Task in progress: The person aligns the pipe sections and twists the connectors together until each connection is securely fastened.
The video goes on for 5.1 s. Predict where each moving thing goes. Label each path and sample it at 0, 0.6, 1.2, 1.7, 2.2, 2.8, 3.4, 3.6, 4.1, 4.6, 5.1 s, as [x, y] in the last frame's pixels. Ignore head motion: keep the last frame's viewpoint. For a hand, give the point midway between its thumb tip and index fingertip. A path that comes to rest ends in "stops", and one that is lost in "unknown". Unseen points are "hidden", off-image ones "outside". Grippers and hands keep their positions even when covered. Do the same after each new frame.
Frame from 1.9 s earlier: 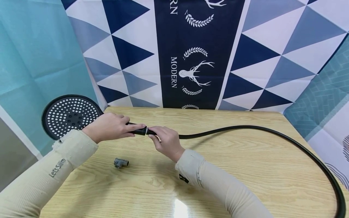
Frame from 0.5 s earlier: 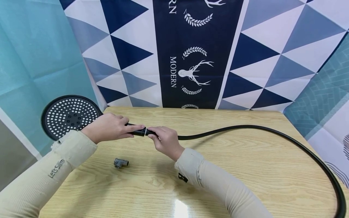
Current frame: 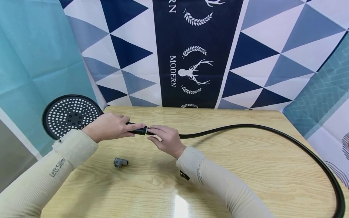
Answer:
black handheld shower head: [75, 119] [77, 118] [77, 118] [76, 118] [77, 118] [77, 118] [77, 119] [77, 119] [78, 118] [78, 124] [88, 127]
right hand: [153, 133] [154, 132] [154, 133] [154, 133] [154, 134] [154, 133] [154, 134] [154, 134] [155, 135] [159, 133] [162, 133]

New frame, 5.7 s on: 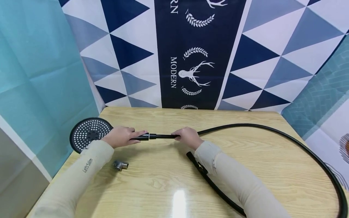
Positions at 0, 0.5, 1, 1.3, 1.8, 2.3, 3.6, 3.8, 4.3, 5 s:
black handheld shower head: [93, 134] [96, 139] [99, 142] [100, 142] [100, 142] [101, 142] [99, 145] stops
left hand: [149, 137] [148, 141] [149, 144] [150, 145] [150, 146] [150, 145] [150, 139] [150, 138] [145, 144] [135, 158]
right hand: [178, 137] [182, 140] [184, 140] [184, 141] [187, 140] [185, 139] [195, 141] [201, 140] [206, 146] [199, 157]

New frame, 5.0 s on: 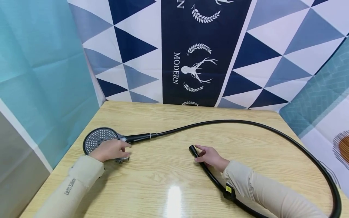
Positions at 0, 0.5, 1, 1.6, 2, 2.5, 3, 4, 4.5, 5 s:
long black shower hose: [296, 144] [295, 144] [295, 144] [296, 145] [295, 144] [294, 144] [292, 144] [289, 143] stops
small metal valve connector: [123, 159] [123, 158] [122, 153] [122, 153] [122, 154] [123, 156] [137, 143] [153, 144] [154, 143] [156, 146]
left hand: [137, 152] [131, 158] [130, 156] [129, 159] [127, 160] [127, 162] [144, 148] [159, 148] [161, 148] [163, 150]
right hand: [200, 153] [198, 152] [196, 153] [195, 158] [193, 154] [192, 151] [189, 147] [180, 157] [180, 160] [180, 160]

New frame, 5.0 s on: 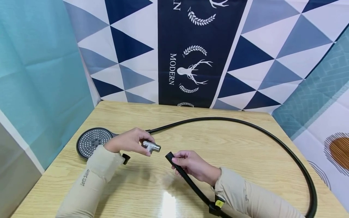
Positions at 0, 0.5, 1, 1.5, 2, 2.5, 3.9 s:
small metal valve connector: [152, 147] [158, 147] [163, 147] [163, 148] [165, 146] [164, 146] [162, 145]
left hand: [158, 151] [164, 152] [168, 153] [169, 154] [171, 144] [171, 147] [170, 147]

